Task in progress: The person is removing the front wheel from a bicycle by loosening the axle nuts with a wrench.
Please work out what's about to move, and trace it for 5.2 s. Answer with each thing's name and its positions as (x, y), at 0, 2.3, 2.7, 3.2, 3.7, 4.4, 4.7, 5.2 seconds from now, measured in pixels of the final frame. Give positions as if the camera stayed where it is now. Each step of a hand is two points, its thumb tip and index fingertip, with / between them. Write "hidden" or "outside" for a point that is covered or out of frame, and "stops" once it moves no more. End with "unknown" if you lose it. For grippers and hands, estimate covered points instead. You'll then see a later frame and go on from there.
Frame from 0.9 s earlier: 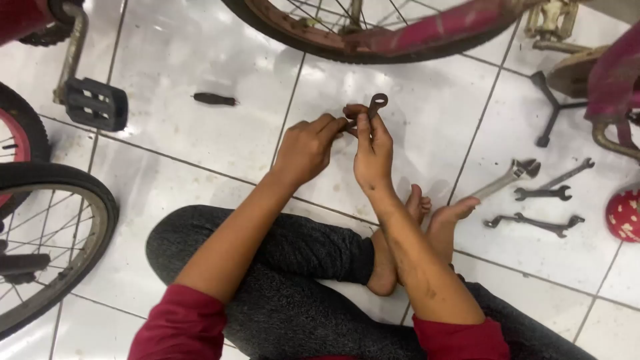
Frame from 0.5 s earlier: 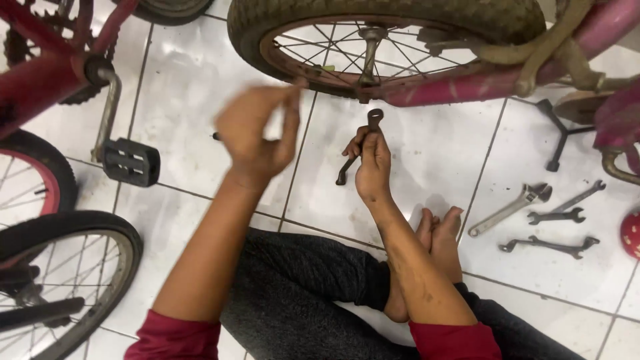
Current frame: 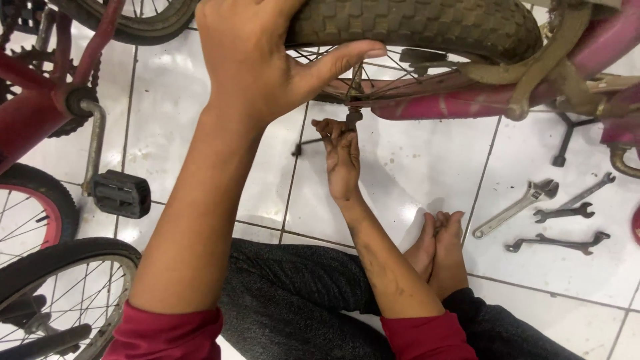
dark offset ring wrench: (324, 138) (306, 107) (309, 117) (310, 112) (286, 128) (296, 117) (309, 119) (295, 128)
left hand: (384, 47)/outside (141, 242)/(130, 240) (202, 231)/(156, 202) (364, 58)/outside (347, 19)/outside (345, 28)/outside (344, 28)/outside (338, 34)/outside
right hand: (353, 132)/(331, 138) (330, 102)/(315, 104) (327, 116)/(319, 113) (334, 115)/(323, 108) (334, 122)/(320, 117) (341, 118)/(327, 114) (335, 119)/(324, 115) (320, 129)/(307, 124)

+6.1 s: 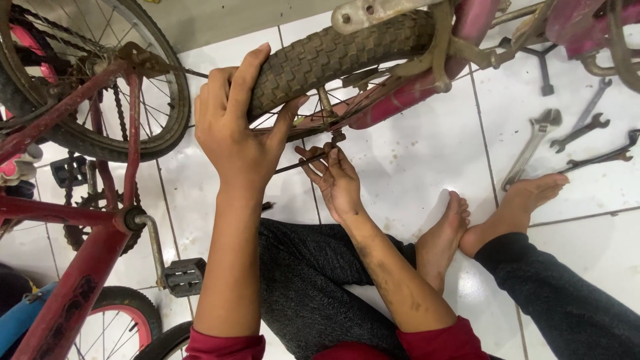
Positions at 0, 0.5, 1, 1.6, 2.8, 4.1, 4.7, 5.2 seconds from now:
dark offset ring wrench: (300, 163) (298, 169) (306, 161) (314, 156) (182, 69) (220, 64) (230, 78) (244, 86)
rusty axle nut: hidden hidden hidden hidden outside (282, 60) (286, 64) (293, 75)
left hand: (305, 92)/(264, 48) (304, 96)/(263, 50) (298, 97)/(260, 48) (289, 94)/(259, 35) (191, 118)/(126, 13) (255, 51)/(236, 72) (249, 66)/(256, 78) (254, 77)/(267, 96)
right hand: (336, 151)/(323, 152) (334, 150)/(320, 153) (338, 149)/(323, 149) (334, 147)/(323, 148) (200, 28)/(194, 33) (252, 119)/(271, 86) (249, 114)/(268, 83) (244, 111)/(262, 81)

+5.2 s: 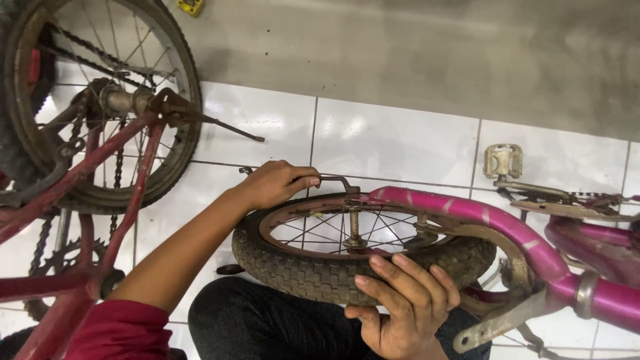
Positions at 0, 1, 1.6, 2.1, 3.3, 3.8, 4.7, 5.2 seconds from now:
dark offset ring wrench: (300, 177) (364, 174) (413, 174) (427, 174) (357, 173) (325, 169) (346, 201) (419, 171)
rusty axle nut: (353, 194) hidden (360, 203) (356, 197) (349, 200) (341, 196) (356, 231) (352, 199)
left hand: (317, 181)/(315, 187) (366, 182)/(350, 189) (401, 154)/(409, 158) (423, 154)/(447, 167) (358, 164)/(366, 166) (320, 162)/(321, 160) (348, 223)/(365, 212) (485, 165)/(482, 160)
right hand: (346, 309)/(363, 275) (348, 302)/(363, 271) (348, 305)/(364, 273) (351, 308)/(364, 276) (357, 324)/(363, 292) (349, 331)/(358, 296) (345, 304)/(360, 277) (350, 308)/(364, 279)

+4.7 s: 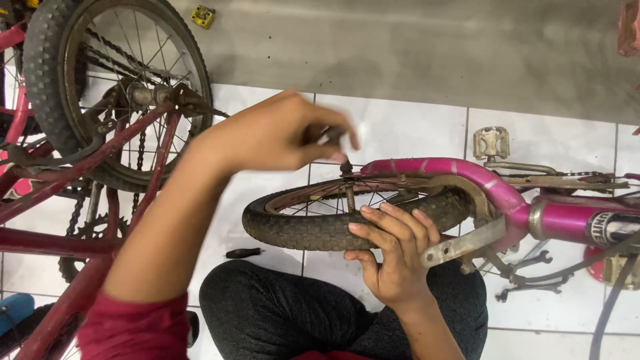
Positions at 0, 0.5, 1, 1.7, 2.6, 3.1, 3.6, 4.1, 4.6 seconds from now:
dark offset ring wrench: (335, 142) (406, 132) (362, 147) (340, 149) (291, 167) (352, 148) (395, 144) (416, 135) (406, 136)
rusty axle nut: (346, 169) (347, 164) (348, 173) (344, 170) (345, 175) (355, 176) (368, 178) (362, 169) (349, 172)
left hand: (338, 162)/(353, 151) (463, 117)/(462, 117) (370, 140)/(383, 146) (353, 126)/(336, 155) (273, 170)/(307, 155) (362, 158)/(358, 147) (434, 113)/(436, 123) (478, 109)/(490, 117) (427, 137)/(455, 97)

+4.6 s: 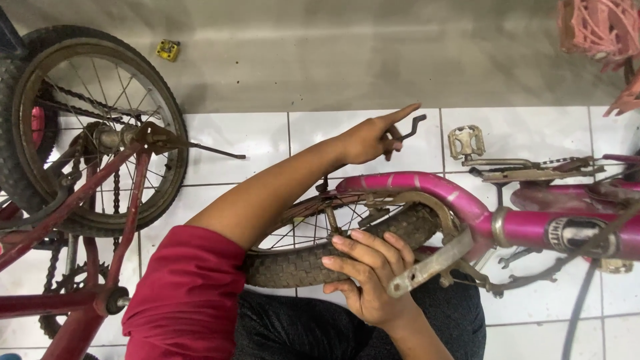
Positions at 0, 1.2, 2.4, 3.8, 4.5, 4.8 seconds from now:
dark offset ring wrench: (375, 148) (290, 175) (372, 146) (281, 184) (282, 183) (271, 178)
left hand: (395, 147)/(418, 104) (304, 158)/(275, 183) (340, 158)/(337, 154) (311, 189)/(318, 187) (317, 191)/(316, 191) (297, 164)/(302, 173)

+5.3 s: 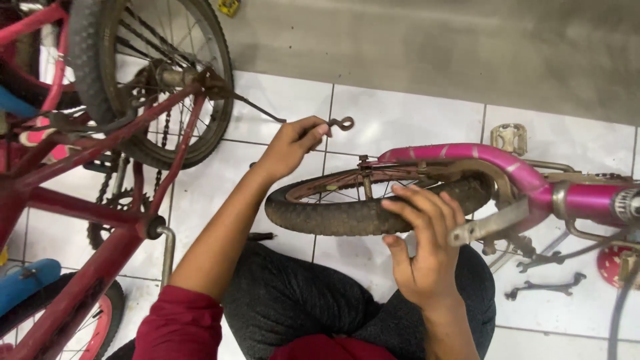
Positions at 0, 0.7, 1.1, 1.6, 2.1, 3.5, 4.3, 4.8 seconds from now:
dark offset ring wrench: (302, 140) (366, 301) (368, 280) (367, 247) (368, 243) hidden hidden hidden
rusty axle nut: (363, 159) (363, 159) hidden hidden hidden (354, 166) (356, 171) (355, 172)
left hand: (323, 130)/(329, 139) (375, 302)/(386, 270) (357, 297)/(362, 284) (345, 266)/(346, 260) (344, 260)/(344, 254) (351, 164)/(359, 160) (355, 176)/(365, 168) (352, 175)/(359, 170)
right hand: (382, 231)/(386, 201) (370, 312)/(374, 271) (371, 287)/(364, 273) (358, 244)/(361, 239) (367, 241)/(369, 246) (332, 220)/(344, 215) (336, 214)/(342, 216) (336, 217)/(341, 215)

